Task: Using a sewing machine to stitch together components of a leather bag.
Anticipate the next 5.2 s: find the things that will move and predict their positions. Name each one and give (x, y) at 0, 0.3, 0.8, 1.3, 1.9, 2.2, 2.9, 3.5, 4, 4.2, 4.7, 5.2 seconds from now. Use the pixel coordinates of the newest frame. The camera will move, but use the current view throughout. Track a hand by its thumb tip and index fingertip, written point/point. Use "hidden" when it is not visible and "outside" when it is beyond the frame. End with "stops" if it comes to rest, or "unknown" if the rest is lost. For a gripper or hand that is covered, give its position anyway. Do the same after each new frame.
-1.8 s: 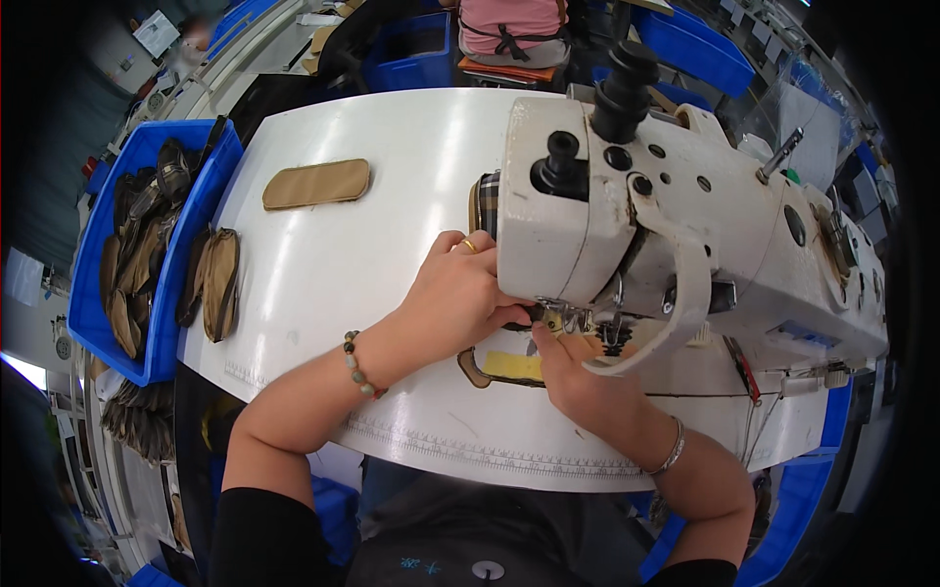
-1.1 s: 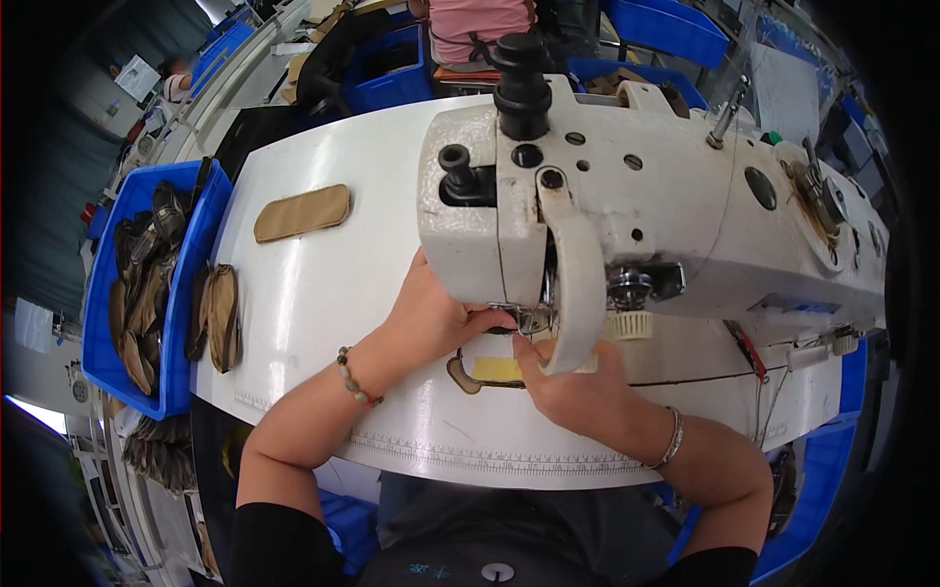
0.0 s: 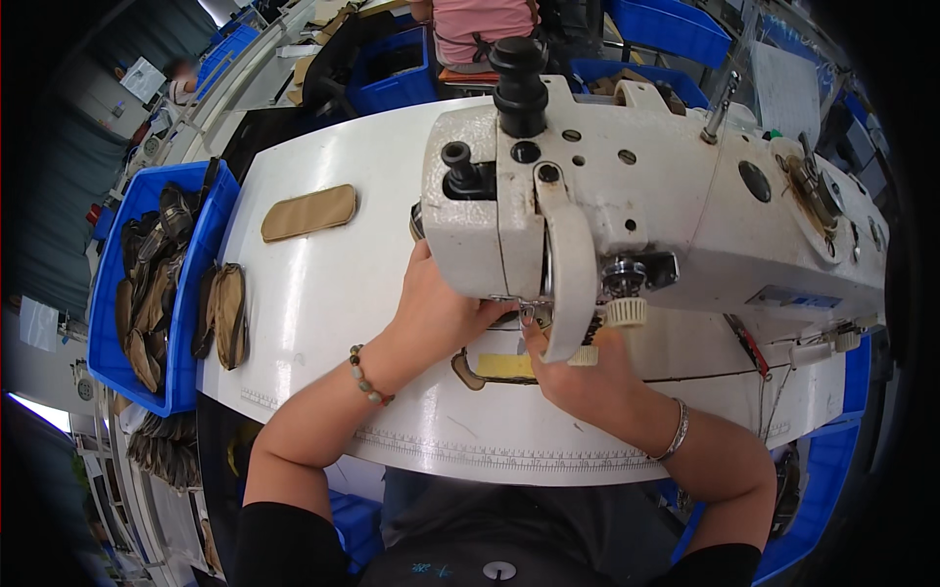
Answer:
plaid pouch with tan lining: (419, 223) (410, 236) (410, 257) (406, 268) (399, 282) (416, 296) (415, 296) (406, 290) (404, 291) (403, 295) (391, 323) (505, 341)
left hand: (513, 307)/(517, 273) (511, 305)/(517, 275) (513, 300)/(519, 275) (508, 293)/(516, 270) (499, 296)/(503, 280) (493, 362)/(513, 330) (490, 347)/(515, 322) (492, 341)/(513, 332) (492, 344)/(512, 328) (492, 343)/(514, 326) (496, 326)/(513, 310) (487, 336)/(508, 321)
right hand: (539, 351)/(531, 339) (540, 349)/(532, 337) (540, 349)/(532, 345) (547, 361)/(533, 343) (540, 373)/(523, 345) (533, 369)/(527, 354) (532, 364)/(526, 348) (536, 353)/(530, 345) (534, 365)/(521, 350) (537, 364)/(523, 352) (540, 350)/(539, 349) (533, 350)/(537, 350)

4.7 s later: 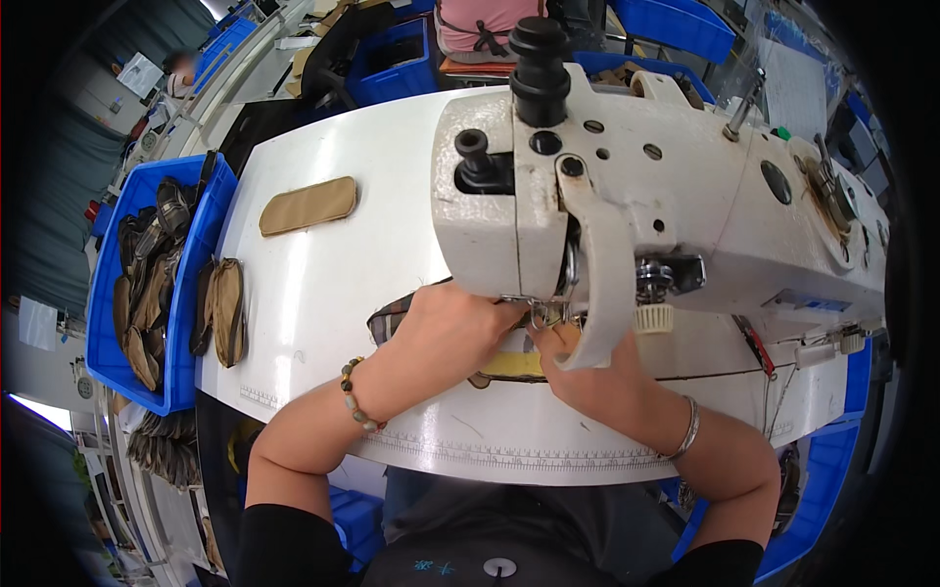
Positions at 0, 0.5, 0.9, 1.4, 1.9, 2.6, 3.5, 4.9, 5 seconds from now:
plaid pouch with tan lining: (394, 318) (510, 337) (511, 339) (479, 396) (479, 369) (471, 389) (488, 383) (490, 404) (493, 406)
left hand: (501, 322)/(518, 305) (492, 332)/(514, 317) (496, 337)/(513, 319) (499, 335)/(516, 316) (474, 316)/(496, 310) (497, 340)/(514, 315) (501, 340)/(520, 315) (501, 357)/(524, 335) (496, 371)/(526, 343)
right hand: (545, 346)/(544, 345) (539, 347)/(542, 347) (542, 349)/(539, 348) (545, 345)/(555, 344) (526, 373)/(532, 354) (525, 400)/(511, 372) (533, 387)/(540, 376) (539, 405)/(532, 383) (544, 410)/(538, 392)

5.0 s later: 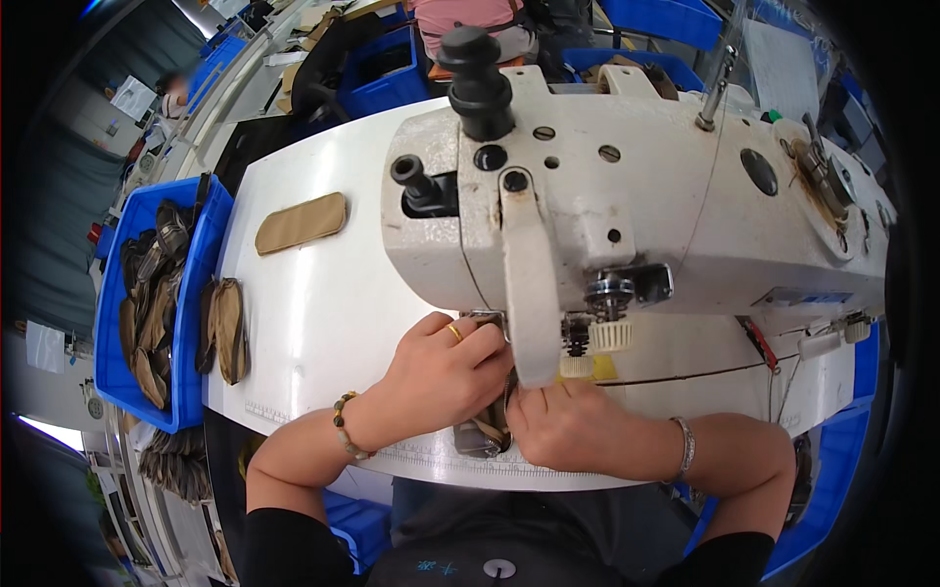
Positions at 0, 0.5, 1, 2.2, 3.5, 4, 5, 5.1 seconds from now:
plaid pouch with tan lining: (488, 414) (491, 408) (483, 347) (486, 349) (484, 316) stops
left hand: (490, 378)/(518, 349) (501, 376)/(520, 354) (491, 402)/(500, 382) (488, 404)/(502, 387) (510, 351)/(522, 339) (487, 376)/(505, 353) (500, 373)/(514, 357) (499, 376)/(513, 358)
right hand: (540, 416)/(533, 397) (535, 413)/(534, 387) (530, 407)/(524, 391) (531, 439)/(539, 424) (541, 389)/(538, 376) (540, 394)/(531, 372) (533, 407)/(527, 391) (532, 407)/(525, 390)

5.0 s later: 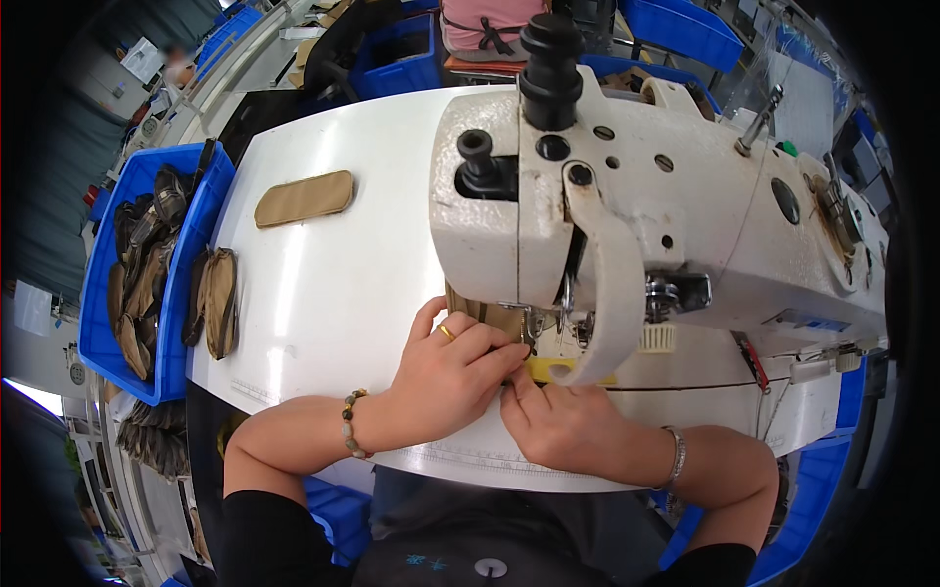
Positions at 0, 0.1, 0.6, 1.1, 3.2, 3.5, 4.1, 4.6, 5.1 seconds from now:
plaid pouch with tan lining: (488, 317) (486, 316) (495, 316) (489, 296) (447, 240) (463, 240) (459, 246) (457, 254) (455, 260)
left hand: (498, 369)/(514, 353) (498, 371)/(513, 354) (503, 372)/(514, 359) (514, 333)/(521, 322) (480, 338)/(508, 315) (482, 331)/(506, 316) (485, 334)/(499, 324) (492, 336)/(506, 322) (486, 338)/(506, 319)
right hand: (528, 405)/(524, 389) (527, 406)/(522, 387) (529, 405)/(521, 387) (534, 372)/(523, 347) (546, 349)/(531, 327) (550, 339)/(534, 309) (546, 352)/(530, 326) (555, 337)/(543, 317) (556, 340)/(542, 319)

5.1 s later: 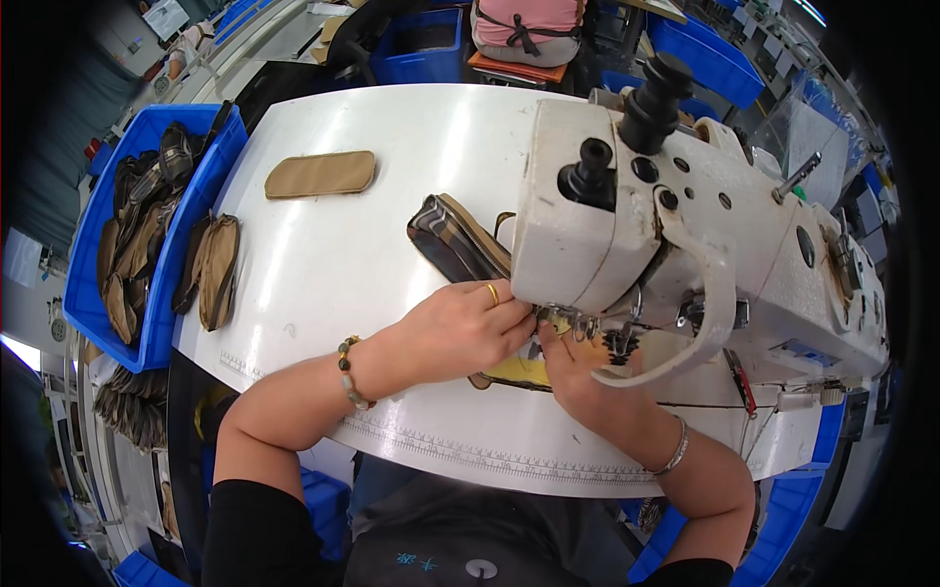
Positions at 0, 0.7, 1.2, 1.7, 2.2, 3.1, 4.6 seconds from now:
plaid pouch with tan lining: (473, 255) (452, 270) (445, 268) (447, 268) (447, 262) (704, 507) hidden
left hand: (495, 337)/(517, 319) (508, 338)/(516, 320) (495, 346)/(519, 320) (501, 341)/(520, 317) (502, 329)/(519, 305) outside outside
right hand: (562, 345)/(551, 323) (548, 353)/(551, 351) (562, 350)/(561, 353) (553, 364)/(545, 350) (554, 367)/(542, 338) (730, 551)/(754, 507) (509, 410)/(504, 408)

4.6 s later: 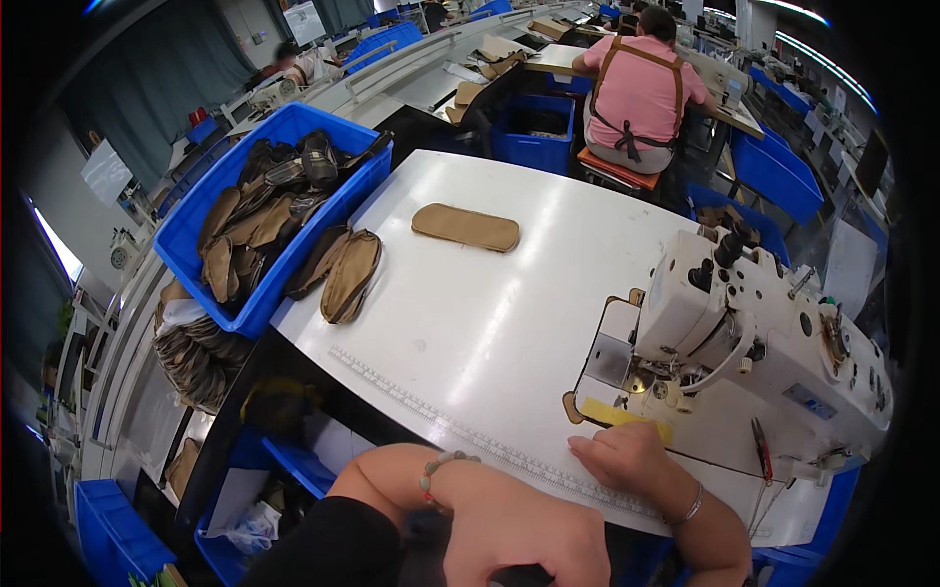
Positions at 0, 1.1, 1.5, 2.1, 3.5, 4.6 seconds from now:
tan oval panel: (466, 227) (480, 235) (545, 356) (565, 357) (565, 357) (525, 338)
plaid pouch with tan lining: (351, 276) (351, 276) (351, 276) (467, 370) (525, 473) (535, 384)
left hand: outside (507, 259)/(496, 258) (473, 313)/(469, 287) (429, 357)/(417, 379) (538, 456)/(532, 454) (604, 392)/(595, 381)
right hand: (581, 452)/(579, 448) (581, 447)/(576, 440) (570, 452)/(587, 414) (578, 444)/(587, 406) (543, 492)/(558, 494) (575, 448)/(581, 427)

